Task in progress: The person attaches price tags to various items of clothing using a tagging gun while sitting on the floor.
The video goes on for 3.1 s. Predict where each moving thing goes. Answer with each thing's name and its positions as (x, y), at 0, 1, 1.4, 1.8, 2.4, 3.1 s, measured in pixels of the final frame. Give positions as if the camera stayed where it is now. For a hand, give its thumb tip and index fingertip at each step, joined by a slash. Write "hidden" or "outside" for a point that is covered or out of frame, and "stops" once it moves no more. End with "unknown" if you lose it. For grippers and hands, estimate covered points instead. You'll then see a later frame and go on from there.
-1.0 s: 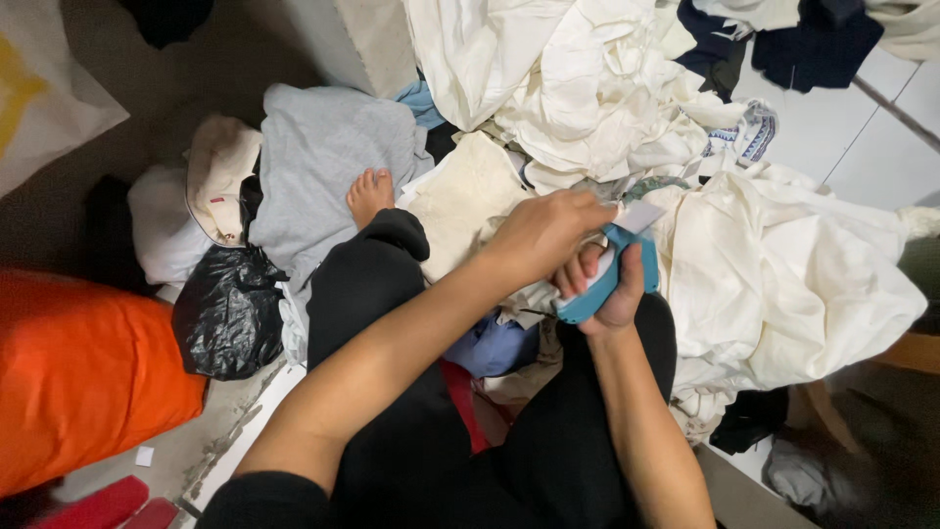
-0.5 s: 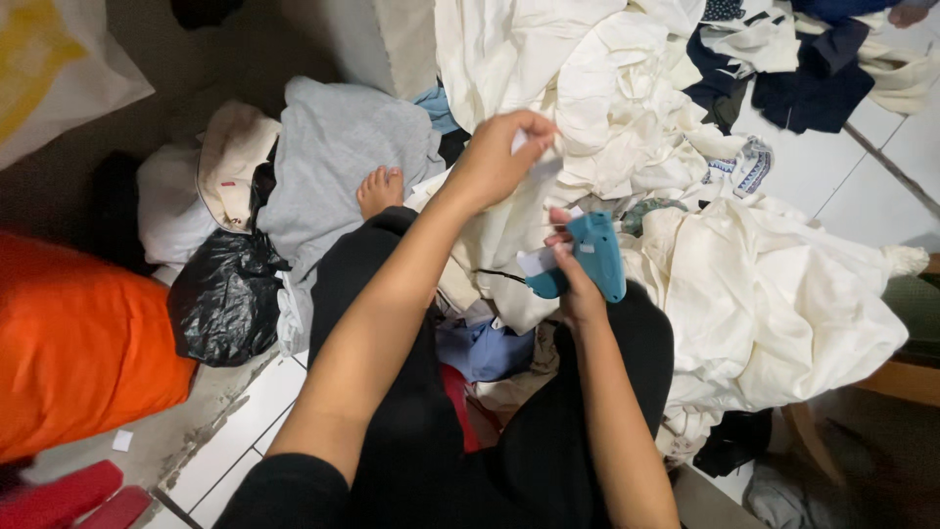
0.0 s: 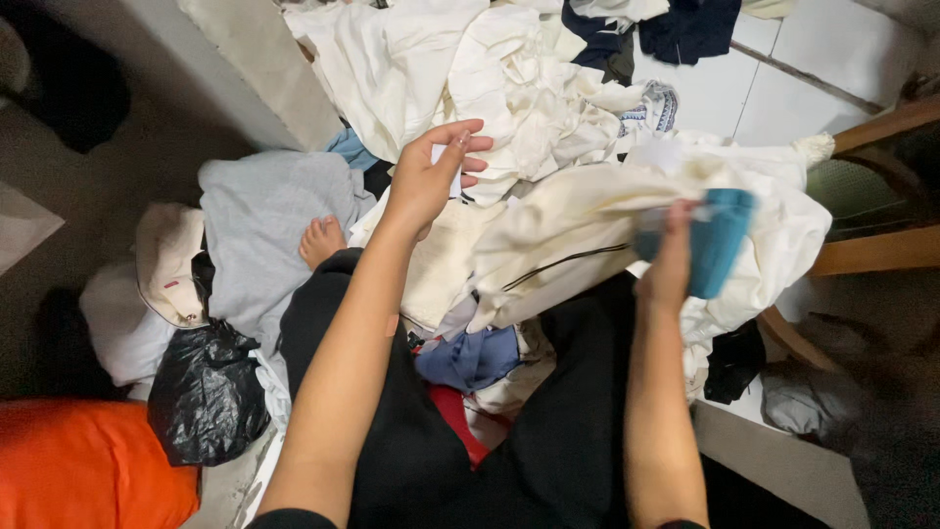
teal tagging gun: (708, 240) (487, 246) (481, 243) (575, 198) (551, 195) (552, 189)
stack of white price tags: (446, 168) (367, 124) (360, 132) (404, 128) (484, 130) (493, 130)
cream garment with dark trim: (573, 238) (685, 208) stops
cream textured garment: (444, 257) (433, 230) (410, 229) (432, 192) (467, 214) (474, 211)
left hand: (464, 134)/(481, 127) (372, 79)/(367, 62) (356, 115)/(336, 74) (410, 120)/(399, 87) (494, 128)/(498, 127) (497, 129)/(500, 122)
right hand: (683, 212)/(681, 197) (467, 237)/(475, 241) (457, 237)/(464, 232) (530, 218)/(534, 192) (497, 183)/(520, 184) (502, 187)/(514, 184)

